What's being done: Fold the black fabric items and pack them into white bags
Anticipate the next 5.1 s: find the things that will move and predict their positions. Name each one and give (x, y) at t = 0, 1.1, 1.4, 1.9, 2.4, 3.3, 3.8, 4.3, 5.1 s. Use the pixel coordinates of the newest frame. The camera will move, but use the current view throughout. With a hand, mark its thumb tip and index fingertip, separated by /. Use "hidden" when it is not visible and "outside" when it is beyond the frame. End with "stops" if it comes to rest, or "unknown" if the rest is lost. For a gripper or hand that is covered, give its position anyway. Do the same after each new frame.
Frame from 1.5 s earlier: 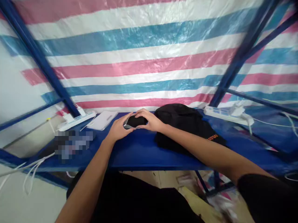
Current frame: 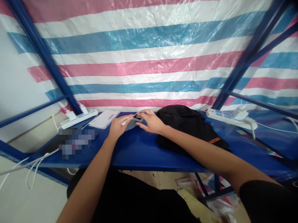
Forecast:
white translucent bag: (130, 122) (134, 126) (137, 125) (137, 117) (136, 117) (103, 105) (94, 110) (84, 115) (84, 115)
black fabric item: (186, 128) (186, 128) (186, 128) (186, 128) (186, 128) (186, 128) (186, 128) (186, 128) (175, 132)
left hand: (132, 119)/(134, 116) (136, 123)/(140, 119) (137, 123)/(143, 119) (126, 113)/(125, 121) (124, 112)/(125, 118) (117, 122)/(117, 121) unknown
right hand: (137, 125)/(135, 117) (135, 126)/(131, 123) (137, 124)/(135, 123) (149, 110)/(152, 111) (147, 109)/(149, 110) (109, 95)/(109, 98) unknown

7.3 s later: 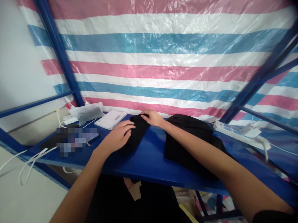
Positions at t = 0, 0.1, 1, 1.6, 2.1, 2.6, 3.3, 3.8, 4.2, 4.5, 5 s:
black fabric item: (133, 134) (134, 131) (136, 141) (139, 129) (137, 130) (149, 125) (145, 127) (142, 125) (144, 124) (148, 125) (149, 124)
left hand: (129, 131)/(135, 129) (137, 138)/(140, 134) (131, 159)/(143, 152) (139, 121)/(140, 119) (139, 123)/(141, 120) (134, 111)/(140, 118) (142, 122)/(137, 114) (139, 122)/(139, 115) (148, 137)/(152, 127) (145, 133)/(152, 125) (146, 131)/(149, 133)
right hand: (142, 116)/(139, 115) (142, 122)/(139, 117) (148, 129)/(143, 128) (140, 124)/(143, 126) (143, 139)/(139, 132) (151, 113)/(150, 113) (147, 122)/(150, 114) (153, 139)/(147, 134) (155, 131)/(149, 129) (156, 129)/(152, 126) (156, 128)/(153, 124)

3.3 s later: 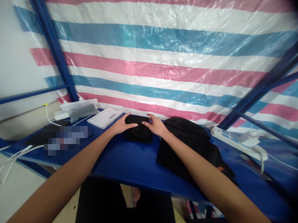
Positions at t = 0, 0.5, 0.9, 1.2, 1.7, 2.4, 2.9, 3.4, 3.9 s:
black fabric item: (139, 128) (136, 127) (138, 126) (142, 127) (144, 125) (142, 128) (143, 131) stops
left hand: (136, 123)/(132, 114) (134, 123)/(134, 115) (141, 140)/(146, 130) (138, 135)/(146, 127) (139, 133)/(142, 135) (143, 137)/(145, 130) (140, 127)/(141, 126) (137, 132)/(144, 132) (142, 132)/(143, 129)
right hand: (142, 123)/(146, 114) (146, 142)/(140, 136) (149, 133)/(143, 131) (151, 131)/(146, 128) (151, 130)/(148, 126) (148, 133)/(144, 131) (148, 128)/(146, 128) (148, 129)/(147, 130) (147, 133)/(147, 132)

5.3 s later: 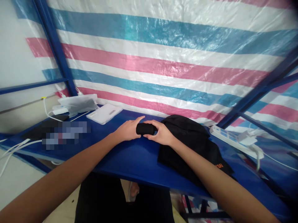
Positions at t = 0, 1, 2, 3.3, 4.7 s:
black fabric item: (146, 129) (157, 117) (154, 118) (151, 129) (144, 125)
white translucent bag: (105, 113) (105, 112) (123, 114) (141, 129) (140, 123)
left hand: (141, 135)/(144, 117) (115, 110)/(115, 113) (123, 118)/(124, 114) (143, 138)/(147, 115) (141, 124)/(145, 121)
right hand: (144, 137)/(143, 122) (158, 121)/(160, 114) (156, 122)/(158, 114) (147, 134)/(144, 127) (143, 137)/(144, 125)

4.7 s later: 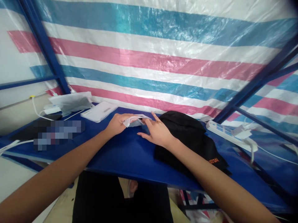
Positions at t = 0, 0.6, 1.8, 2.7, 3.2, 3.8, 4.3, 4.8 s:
black fabric item: (139, 122) (145, 116) hidden hidden hidden hidden hidden hidden
white translucent bag: (134, 120) (142, 117) (139, 116) (76, 106) stops
black fabric item: (188, 141) (188, 141) (188, 141) (188, 141) (188, 141) (176, 142) (133, 130) (133, 129)
left hand: (136, 121)/(140, 118) (134, 117)/(138, 113) (123, 108)/(124, 114) (121, 117)/(125, 111) (119, 117)/(121, 114) (129, 113)/(132, 110) (126, 113)/(125, 102) (161, 146)/(167, 142)
right hand: (138, 134)/(139, 122) (150, 121)/(147, 115) (154, 110)/(155, 112) (94, 98)/(94, 99) (137, 113)/(141, 109) (163, 110)/(160, 110) (155, 117)/(156, 118) (149, 116)/(151, 111)

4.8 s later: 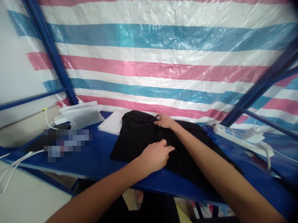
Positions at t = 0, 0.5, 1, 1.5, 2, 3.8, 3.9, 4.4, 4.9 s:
black fabric item: (139, 137) (143, 136) (134, 142) (136, 144) (141, 147) (157, 136) (154, 132) (146, 125) (156, 121)
left hand: (169, 154)/(175, 149) (160, 148)/(151, 152) (128, 152)/(133, 140) (130, 193)/(138, 159) (135, 148)/(142, 141) (143, 115)/(147, 126) (142, 113)/(148, 123) (142, 116)/(137, 113) (154, 124)/(151, 112)
right hand: (154, 122)/(155, 117) (149, 118)/(152, 117) (138, 122)/(137, 118) (143, 123)/(141, 120) (152, 116)/(152, 117) (162, 117)/(161, 125) (160, 117)/(158, 124) (152, 135)/(148, 125) (162, 120)/(159, 115)

